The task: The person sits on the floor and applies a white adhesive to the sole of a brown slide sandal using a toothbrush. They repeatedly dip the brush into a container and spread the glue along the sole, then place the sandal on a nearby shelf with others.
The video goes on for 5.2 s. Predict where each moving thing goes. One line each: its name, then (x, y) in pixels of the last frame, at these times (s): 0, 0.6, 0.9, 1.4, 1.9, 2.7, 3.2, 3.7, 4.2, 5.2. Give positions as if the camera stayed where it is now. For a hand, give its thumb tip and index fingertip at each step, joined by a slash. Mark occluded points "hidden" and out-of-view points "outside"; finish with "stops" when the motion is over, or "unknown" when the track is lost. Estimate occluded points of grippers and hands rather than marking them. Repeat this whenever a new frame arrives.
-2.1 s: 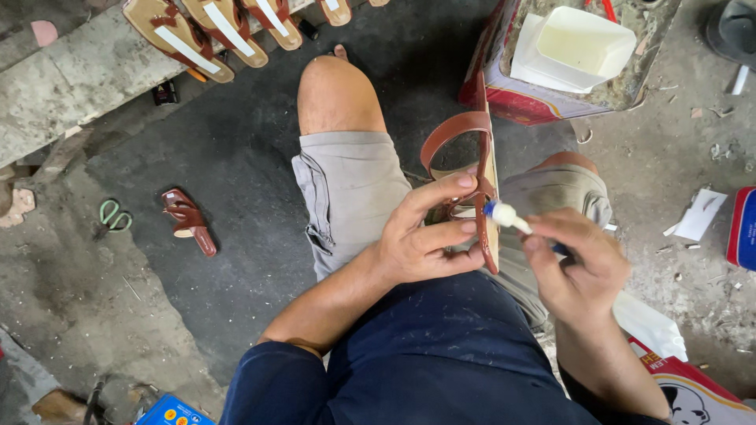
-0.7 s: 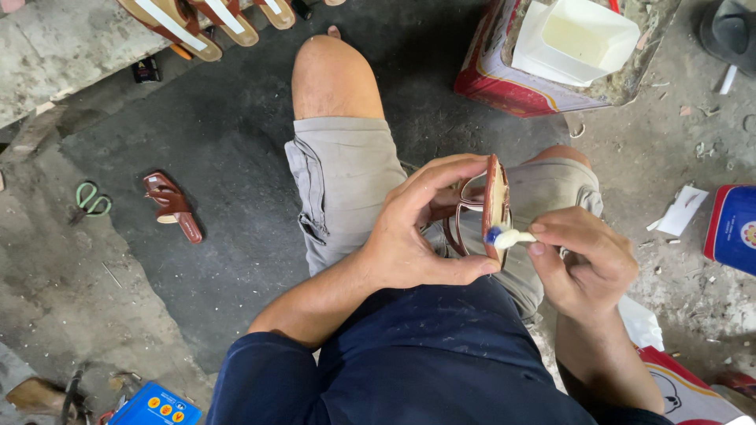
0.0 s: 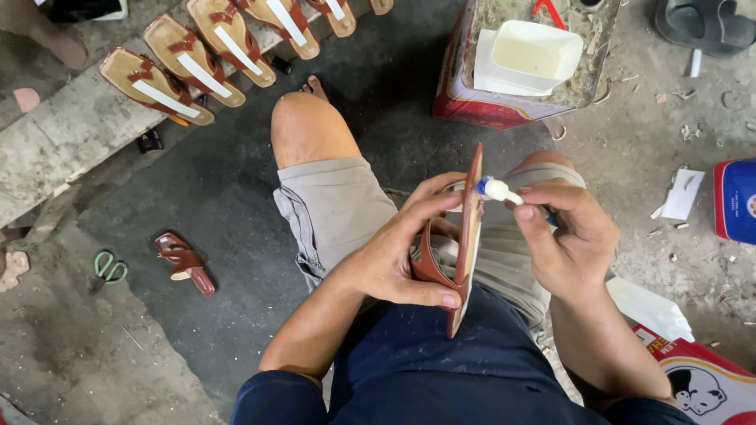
brown slide sandal with tan sole: (464, 242) (459, 244) (450, 239) (453, 264) (433, 271) (423, 208) (435, 225) (451, 246) (426, 216) (415, 202)
white and blue toothbrush: (515, 198) (502, 220) (497, 238) (512, 182) (582, 81) (561, 121) (489, 235) (500, 218) (498, 246) (510, 275)
left hand: (453, 304)/(452, 197) (454, 298)/(448, 178) (450, 286)/(437, 167) (426, 298)/(441, 180) (391, 294)/(435, 188) (407, 217)/(381, 142) (430, 241)/(399, 144) (446, 272)/(422, 174) (428, 233)/(381, 145) (409, 212)/(363, 141)
right hand: (524, 208)/(530, 202) (508, 222)/(516, 212) (500, 236)/(508, 226) (515, 197)/(522, 192) (569, 83)/(571, 78) (578, 137)/(582, 125) (499, 234)/(501, 224) (514, 221)/(516, 211) (510, 244)/(512, 233) (518, 273)/(521, 262)

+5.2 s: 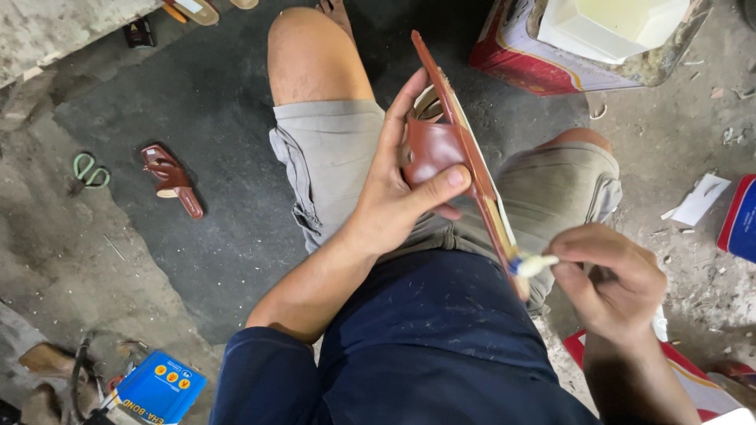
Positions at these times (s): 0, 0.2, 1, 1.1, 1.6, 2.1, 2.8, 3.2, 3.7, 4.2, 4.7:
brown slide sandal with tan sole: (465, 163) (471, 150) (491, 129) (479, 136) (464, 122) (499, 148) (495, 151) (515, 175) (521, 189) (498, 211) (485, 217)
white and blue toothbrush: (548, 261) (594, 297) (645, 14) outside (674, 65) (523, 188) (534, 217) (573, 166) (570, 182) (561, 167) (549, 182)
left hand: (461, 173)/(415, 76) (451, 145)/(419, 83) (495, 164)/(456, 85) (487, 168)/(447, 87) (462, 153)/(438, 110) (478, 177)/(489, 185) (483, 172)/(491, 156) (493, 207)/(510, 146) (497, 223)/(522, 135) (482, 221)/(505, 102) (476, 203)/(504, 95)
right hand: (558, 260)/(566, 249) (537, 273)/(566, 248) (658, 35)/(659, 21) (649, 11)/(646, 2) (696, 73)/(699, 61) (539, 202)/(537, 186) (543, 220)/(547, 211) (579, 186)/(585, 172) (576, 185)/(589, 177) (574, 169)/(583, 163) (561, 175)/(575, 173)

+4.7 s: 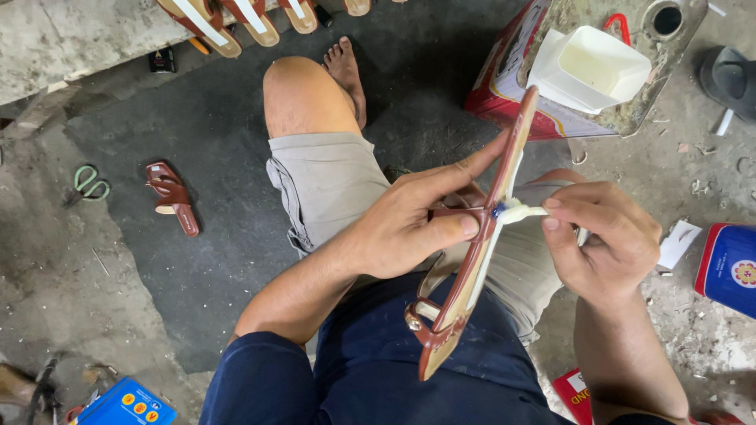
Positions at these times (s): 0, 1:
brown slide sandal with tan sole: (481, 236) (480, 198)
white and blue toothbrush: (535, 211) (516, 235)
left hand: (474, 224)/(498, 135) (474, 194)/(468, 114)
right hand: (545, 206)/(557, 204) (521, 235)/(529, 230)

